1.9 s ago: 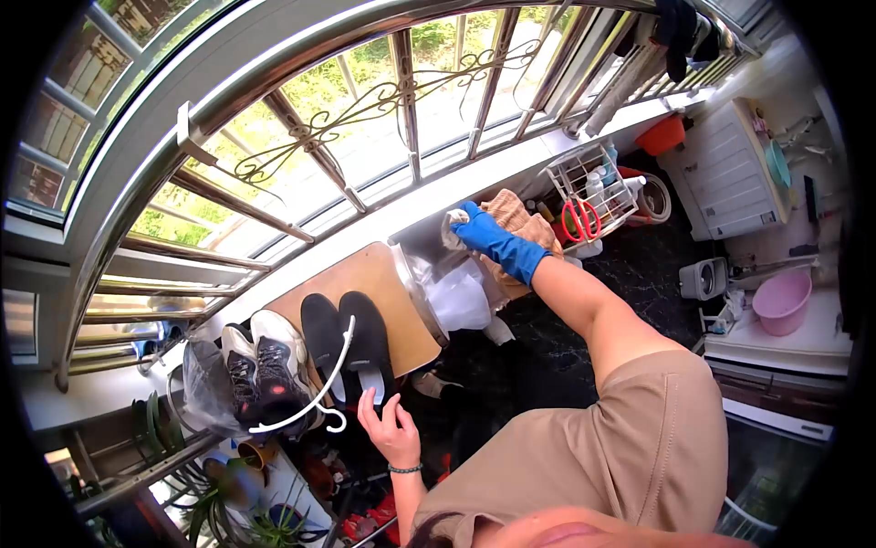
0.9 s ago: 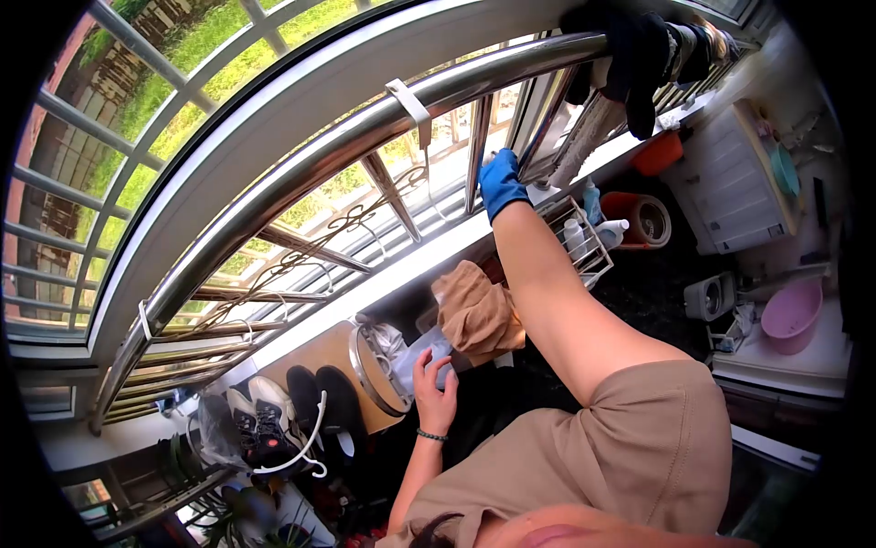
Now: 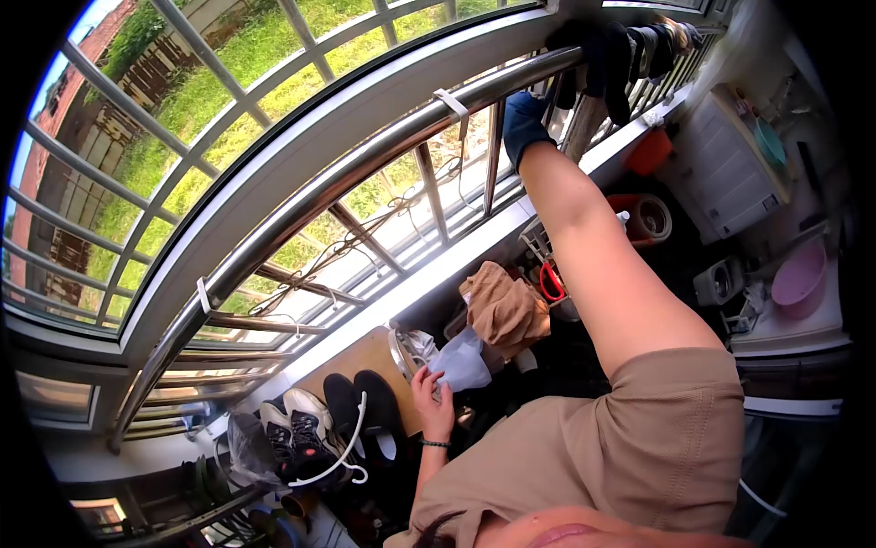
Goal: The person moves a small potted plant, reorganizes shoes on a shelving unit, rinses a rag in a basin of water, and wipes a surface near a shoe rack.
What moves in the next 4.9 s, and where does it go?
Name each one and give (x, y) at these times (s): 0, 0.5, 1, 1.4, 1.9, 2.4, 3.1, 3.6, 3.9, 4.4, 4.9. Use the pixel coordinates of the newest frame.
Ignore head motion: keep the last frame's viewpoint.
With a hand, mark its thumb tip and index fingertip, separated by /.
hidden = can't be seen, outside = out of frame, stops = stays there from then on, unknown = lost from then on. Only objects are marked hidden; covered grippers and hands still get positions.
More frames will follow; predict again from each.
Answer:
beige cleaning rag: hidden hidden hidden (491, 100) (544, 287) (431, 354) (327, 364) (342, 362) (359, 376) (324, 380) (359, 373)
pair of black slip-on shoes: (363, 411) (363, 411) (363, 411) (363, 411) (363, 411) (363, 404) (360, 437) (352, 463) (347, 459) (332, 466) (334, 455)
white plastic hanger: (344, 458) (344, 458) (344, 458) (344, 458) (344, 458) (338, 459) (322, 474) (315, 494) (312, 492) (305, 501) (299, 485)
left hand: (445, 383)/(441, 374) (439, 385)/(441, 377) (453, 386)/(452, 378) (434, 428)/(432, 421) (380, 484)/(375, 479) (362, 442)/(349, 442) (344, 476)/(341, 473) (338, 504)/(330, 499) (337, 502)/(328, 496) (329, 506)/(319, 501) (324, 496)/(314, 489)
right hand: (518, 113)/(522, 111) (505, 189)/(511, 186) (511, 181)/(513, 179) (491, 134)/(489, 128) (535, 293)/(528, 280) (425, 356)/(412, 344) (317, 369)/(317, 355) (349, 362)/(337, 354) (366, 382)/(356, 372) (337, 386)/(324, 383) (370, 377)/(361, 375)

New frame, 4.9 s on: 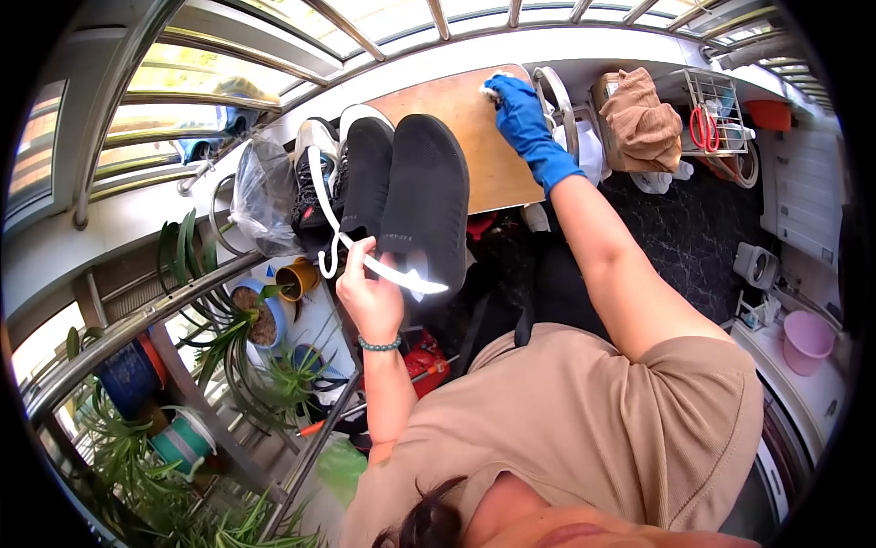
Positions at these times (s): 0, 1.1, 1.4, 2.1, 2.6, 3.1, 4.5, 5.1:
beige cleaning rag: (490, 93) (529, 227) (531, 222) (452, 280) (386, 97) (373, 249) (401, 281) (437, 282)
pair of black slip-on shoes: (405, 199) (484, 136) (479, 136) (486, 139) stops
white plastic hanger: (339, 236) (461, 147) stops
pair of black and white sneakers: (328, 162) (328, 162) (328, 162) (335, 184) (312, 296) (309, 322) (312, 310) (344, 184)
left hand: (385, 256)/(373, 242) (504, 191)/(493, 180) (485, 209)/(484, 171) (337, 214)/(325, 216) (313, 338)/(306, 338) (313, 363)/(306, 366) (305, 358)/(299, 360) (334, 227)/(325, 232)
right hand: (502, 103)/(492, 95) (535, 235)/(522, 221) (538, 231)/(527, 216) (458, 281)/(453, 262) (393, 102)/(384, 88) (384, 234)/(366, 231) (409, 265)/(405, 268) (453, 276)/(439, 261)

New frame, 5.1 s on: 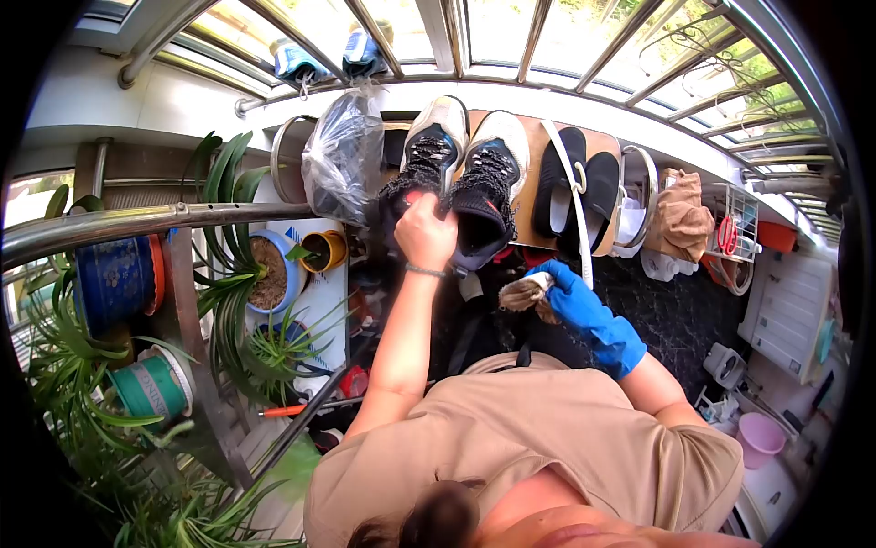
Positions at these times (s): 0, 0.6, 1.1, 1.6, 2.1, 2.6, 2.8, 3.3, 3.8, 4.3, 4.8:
beige cleaning rag: (527, 293) (508, 103) (538, 104) (654, 130) (675, 209) (616, 267) (606, 238) (648, 345) (685, 382) (679, 372) (724, 412)
white plastic hanger: (574, 185) (574, 185) (573, 175) (557, 189) (547, 182) stops
left hand: (448, 208)/(438, 209) (468, 206)/(451, 196) (597, 223)/(599, 186) (571, 216)/(570, 186) (553, 205)/(555, 182) (584, 269)/(591, 256) (560, 310)/(568, 300) (580, 281)/(591, 253) (605, 234)/(596, 225) (591, 309)/(590, 290) (638, 345)/(638, 342)
right hand: (544, 292)/(534, 275) (518, 105)/(506, 98) (548, 110)/(544, 101) (645, 140)/(646, 124) (671, 222)/(676, 215) (622, 279)/(627, 252) (606, 243)/(611, 235) (649, 335)/(649, 339) (688, 376)/(683, 372) (689, 363)/(683, 360) (729, 417)/(729, 402)

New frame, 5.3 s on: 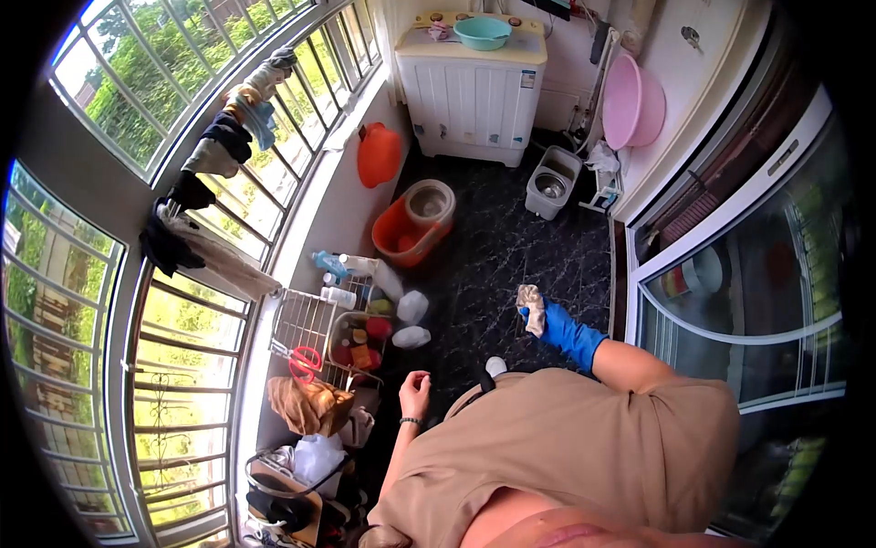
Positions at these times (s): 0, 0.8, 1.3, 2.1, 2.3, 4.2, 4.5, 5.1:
beige cleaning rag: (531, 307) (548, 131) (570, 135) (557, 164) (554, 173) (556, 170) stops
left hand: (425, 378)/(425, 376) (539, 143)/(538, 142) (562, 136)/(562, 129) (554, 163)/(549, 163) (551, 164)/(547, 169) (555, 158)/(560, 164) (546, 161)/(553, 163) unknown
right hand: (517, 304)/(508, 300) (551, 134)/(549, 128) (580, 138)/(579, 138) (559, 169)/(565, 166) (557, 173)/(560, 172) (558, 175)/(558, 179) (554, 147)/(554, 147) unknown

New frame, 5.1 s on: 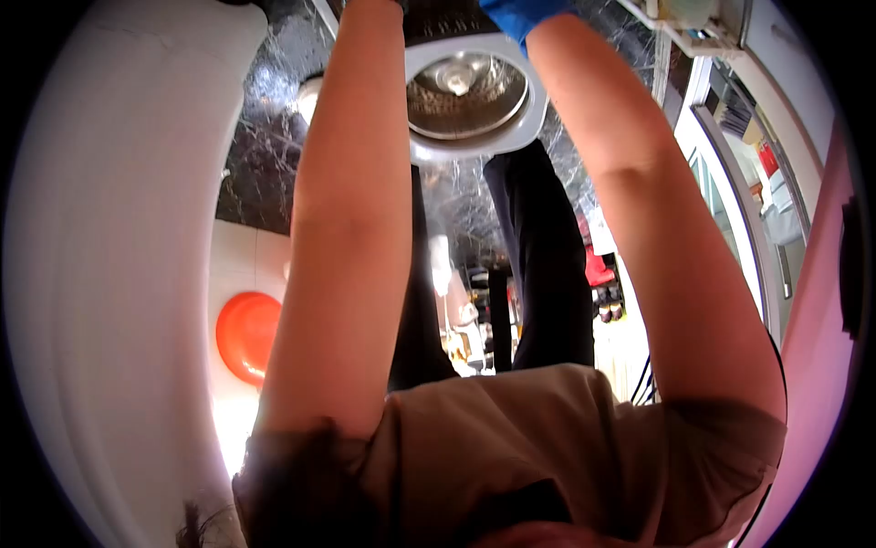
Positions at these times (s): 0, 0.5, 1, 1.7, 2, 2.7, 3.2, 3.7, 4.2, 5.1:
beige cleaning rag: outside outside outside outside outside outside outside (428, 4) (379, 97) (422, 194)
grey spin mop bucket: (458, 41) (458, 41) (458, 41) (458, 41) (458, 41) (458, 41) (458, 41) (458, 41) (445, 19) (466, 129)

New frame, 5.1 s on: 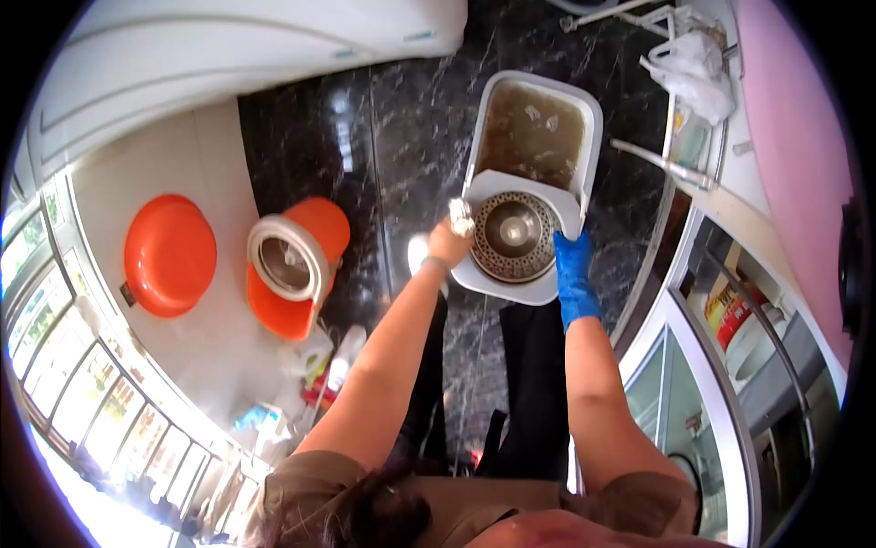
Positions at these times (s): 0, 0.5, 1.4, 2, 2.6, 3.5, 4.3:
beige cleaning rag: (461, 216) (400, 280) (447, 220) (463, 83) (515, 112) (458, 149) (377, 332)
grey spin mop bucket: (526, 185) (463, 246) (517, 185) (602, 127) (652, 74) (609, 109) (447, 223)
left hand: (472, 235)/(460, 217) (416, 296)/(409, 291) (467, 242)/(458, 234) (496, 95)/(505, 98) (543, 115)/(562, 110) (491, 155)/(505, 149) (395, 353)/(390, 323)
right hand: (554, 230)/(572, 218) (505, 280)/(516, 265) (559, 221)/(571, 207) (646, 80)/(643, 68) outside (618, 23)/(617, 0) (493, 243)/(503, 185)

